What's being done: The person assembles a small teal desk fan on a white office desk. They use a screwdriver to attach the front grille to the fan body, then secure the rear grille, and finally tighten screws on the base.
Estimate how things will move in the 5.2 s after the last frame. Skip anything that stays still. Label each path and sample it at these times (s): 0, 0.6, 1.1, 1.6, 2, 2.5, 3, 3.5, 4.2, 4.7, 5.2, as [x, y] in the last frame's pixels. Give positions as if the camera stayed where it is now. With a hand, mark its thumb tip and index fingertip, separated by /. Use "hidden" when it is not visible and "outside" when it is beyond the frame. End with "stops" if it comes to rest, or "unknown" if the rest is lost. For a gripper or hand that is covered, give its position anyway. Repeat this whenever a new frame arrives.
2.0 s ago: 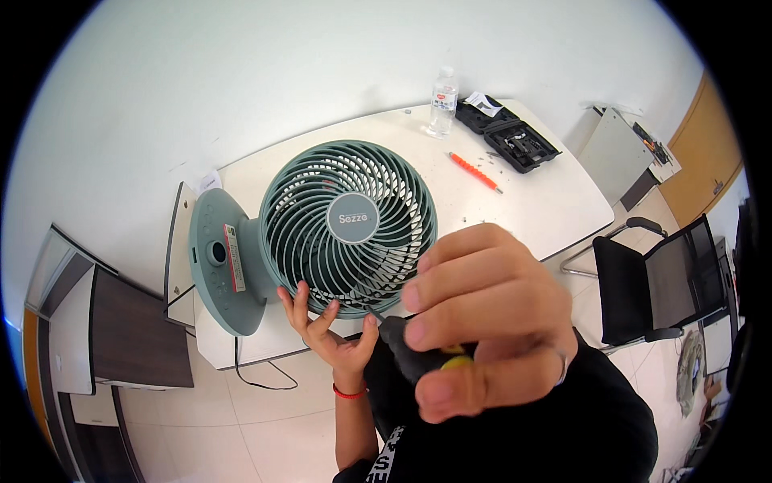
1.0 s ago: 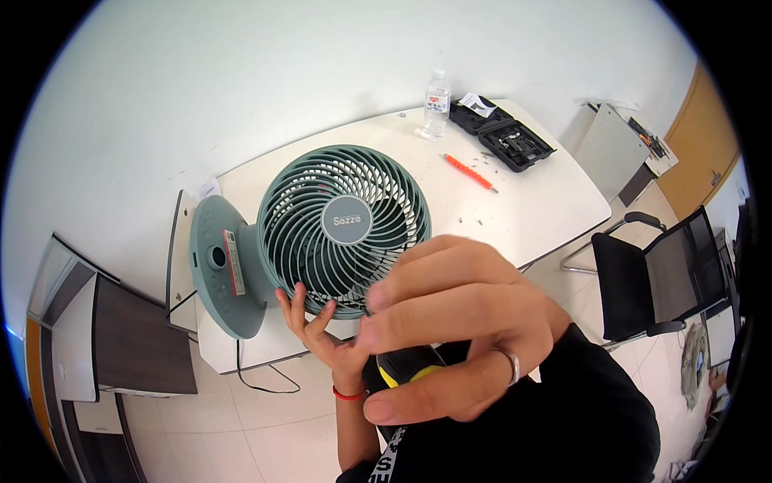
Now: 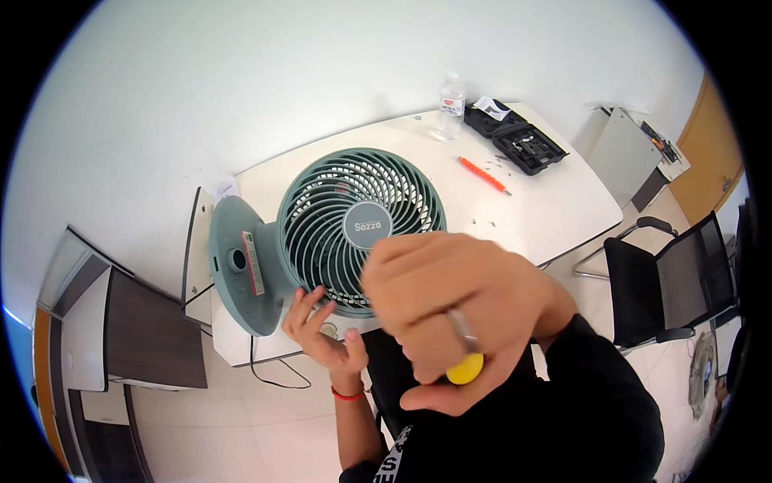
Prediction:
teal desk fan: [339, 239] [339, 239] [339, 239] [339, 239] [339, 239] [339, 239] [339, 239] [339, 239] [341, 222] [366, 200] [331, 170]
black and yellow screwdriver: [456, 362] [434, 354] [449, 364] [430, 379] [417, 306] [423, 303] [501, 305] [537, 203] [473, 209] [534, 190] [492, 111]
left hand: [352, 315]/[329, 300] [349, 164]/[336, 150] [344, 165]/[332, 148] [339, 162]/[330, 148] [340, 156]/[335, 146] [334, 162]/[329, 147] [355, 155]/[339, 144] [320, 177]/[301, 152] [340, 241]/[302, 210] [279, 184]/[291, 156] [245, 162]/[277, 148]
right hand: [408, 392]/[432, 373] [407, 432]/[440, 364] [380, 394]/[439, 378] [336, 367]/[409, 388] [310, 403]/[361, 366] [333, 346]/[375, 377] [700, 283]/[618, 371] [498, 184]/[502, 152] [429, 156]/[429, 189] [482, 151]/[480, 180] [403, 100]/[452, 113]

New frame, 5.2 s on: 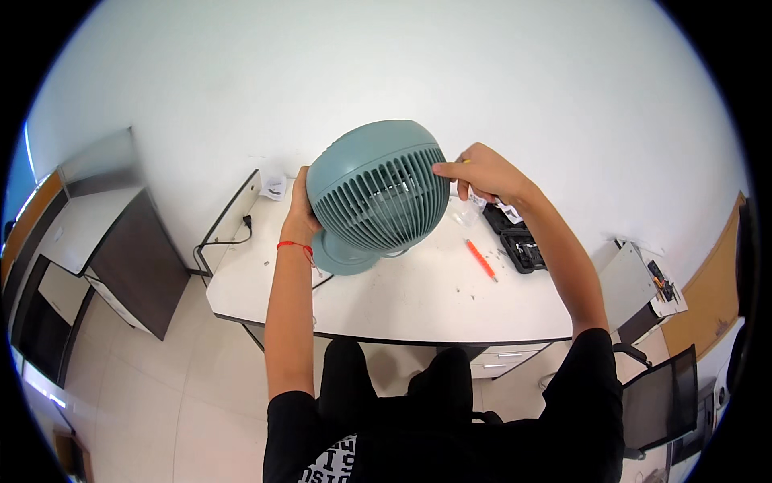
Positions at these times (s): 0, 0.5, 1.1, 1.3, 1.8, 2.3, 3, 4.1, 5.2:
teal desk fan: [372, 199] [349, 191] [343, 196] [342, 196] [343, 196] [343, 195] [335, 197] [354, 195] [350, 199]
black and yellow screwdriver: [495, 197] [434, 147] [420, 158] [436, 178] [432, 206] [413, 191] [467, 241] [571, 342] [545, 347]
left hand: [313, 166]/[339, 169] [297, 178]/[319, 173] [295, 188]/[320, 183] [292, 188]/[313, 183] [294, 178]/[319, 178] [297, 181]/[320, 181] [281, 176]/[302, 171] [289, 174]/[309, 177] [270, 189]/[293, 184]
right hand: [438, 170]/[468, 190] [374, 133]/[415, 144] [362, 131]/[395, 148] [376, 146]/[395, 155] [390, 174]/[394, 157] [393, 180]/[394, 159] [441, 201]/[436, 188] [567, 329]/[570, 331] [532, 341]/[537, 343]

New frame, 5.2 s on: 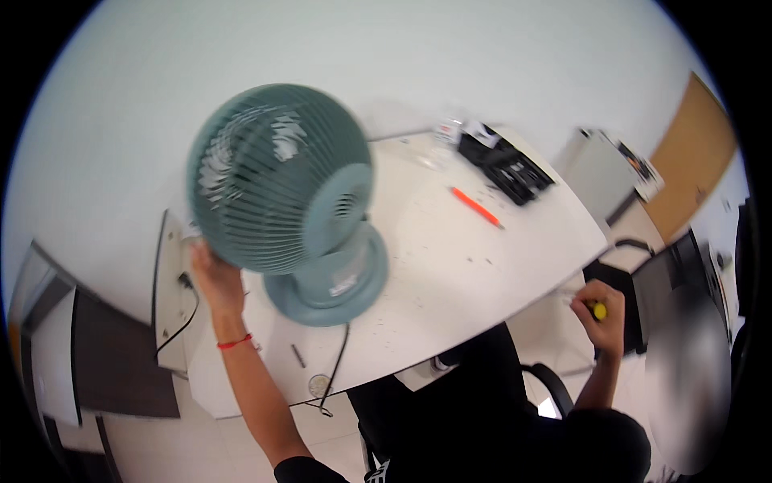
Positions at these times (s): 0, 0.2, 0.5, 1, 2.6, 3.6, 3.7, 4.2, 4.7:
black and yellow screwdriver: [591, 308] [592, 323] [568, 302] [539, 293] [422, 309] [339, 305] stops
small screw: [489, 261] [489, 261] [489, 261] [489, 261] [285, 294] [234, 277] [233, 278] [231, 284] [230, 277]
left hand: [187, 243]/[212, 215] [177, 246]/[202, 218] [182, 244]/[200, 219] [187, 249]/[197, 223] [206, 271]/[218, 272] [236, 297]/[237, 285] [237, 295]/[236, 282] [241, 293]/[237, 278] [227, 284]/[226, 274]
right hand: [576, 303]/[581, 304] [609, 306]/[609, 311] [597, 305]/[589, 304] [552, 297]/[553, 296] [477, 300]/[452, 299] [390, 305]/[370, 299] [388, 305]/[369, 300] [386, 302]/[367, 299] [383, 308]/[370, 299]

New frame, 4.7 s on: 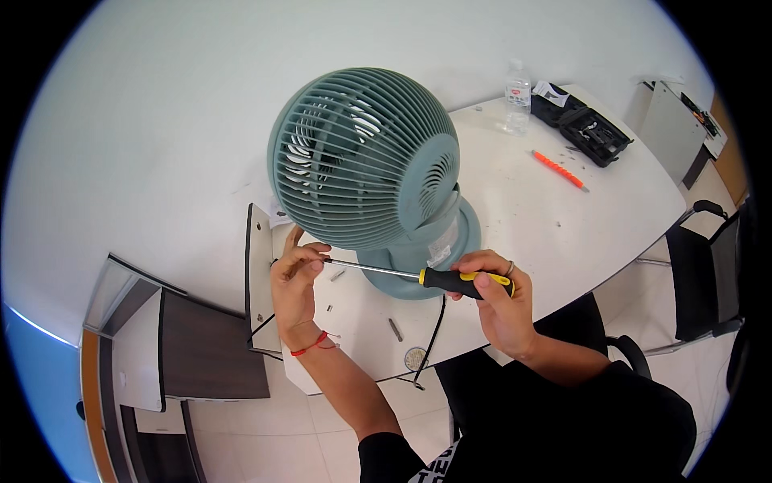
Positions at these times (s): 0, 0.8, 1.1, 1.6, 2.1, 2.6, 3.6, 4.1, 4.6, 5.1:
black and yellow screwdriver: [431, 278] [403, 277] [401, 275] [400, 275] [399, 278] [395, 282] [499, 283] [494, 305] [487, 316] [467, 293]
small screw: [322, 260] [307, 238] [304, 237] [302, 239] [306, 239] [306, 239] [365, 216] [365, 248] [366, 247] [353, 256]
left hand: [320, 266]/[318, 257] [294, 239]/[302, 239] [291, 239]/[299, 241] [293, 239]/[301, 238] [295, 238]/[305, 234] [295, 239]/[307, 233] [301, 222]/[308, 197] [294, 244]/[309, 218] [316, 231]/[327, 212] [294, 268]/[309, 252]
right hand: [477, 278]/[464, 270] [433, 306]/[425, 292] [431, 305]/[425, 296] [430, 305]/[424, 297] [434, 312]/[421, 315] [428, 315]/[418, 316] [513, 329]/[528, 312] [496, 346]/[512, 339] [481, 348]/[491, 350] [473, 338]/[477, 336]

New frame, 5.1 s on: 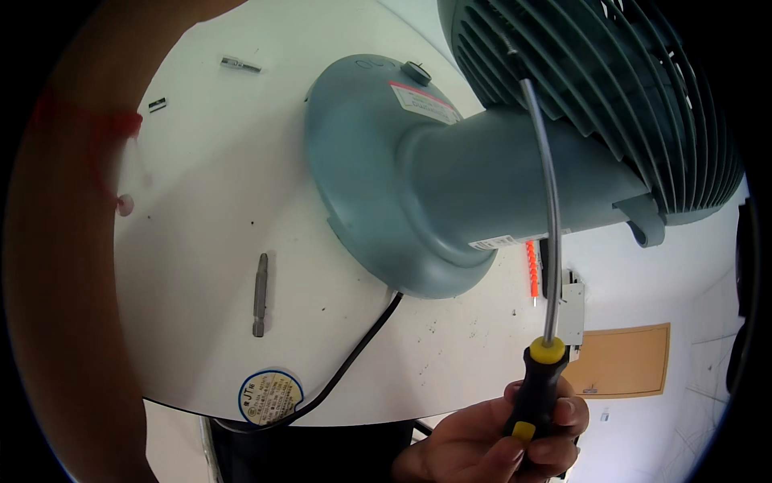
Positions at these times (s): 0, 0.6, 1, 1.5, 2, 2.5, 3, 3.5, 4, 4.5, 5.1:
black and yellow screwdriver: [545, 360] [587, 317] [595, 310] [603, 312] [601, 313] [596, 309] [553, 287] [542, 276] [614, 303] [510, 249] [523, 251]
right hand: [513, 449]/[536, 449] [549, 431]/[594, 425] [552, 416]/[610, 434] [560, 420]/[619, 436] [556, 419]/[621, 440] [554, 417]/[616, 435] [575, 397]/[596, 385] [487, 366]/[577, 320] [548, 380]/[604, 336] [472, 316]/[552, 288] [470, 336]/[557, 293]

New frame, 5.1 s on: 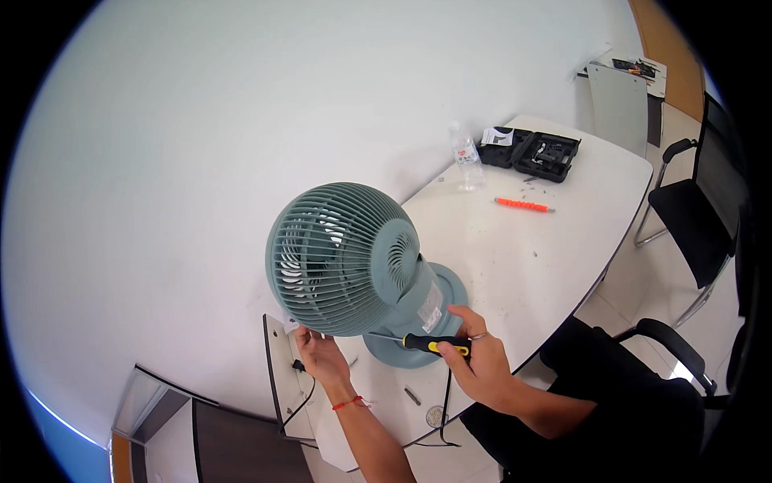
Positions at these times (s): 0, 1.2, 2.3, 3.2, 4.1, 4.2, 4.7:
black and yellow screwdriver: [411, 342] [411, 340] [414, 338] [445, 292] [438, 285] [440, 282] [447, 279]
left hand: [310, 341]/[304, 322] [309, 339]/[305, 317] [311, 338]/[309, 313] [320, 317]/[314, 294] [313, 309]/[314, 295] stops
right hand: [442, 358]/[453, 309] [444, 354]/[471, 297] [456, 350]/[457, 308] [471, 305]/[493, 254] [465, 328]/[472, 268] [462, 320]/[469, 261] [472, 317]/[480, 263]

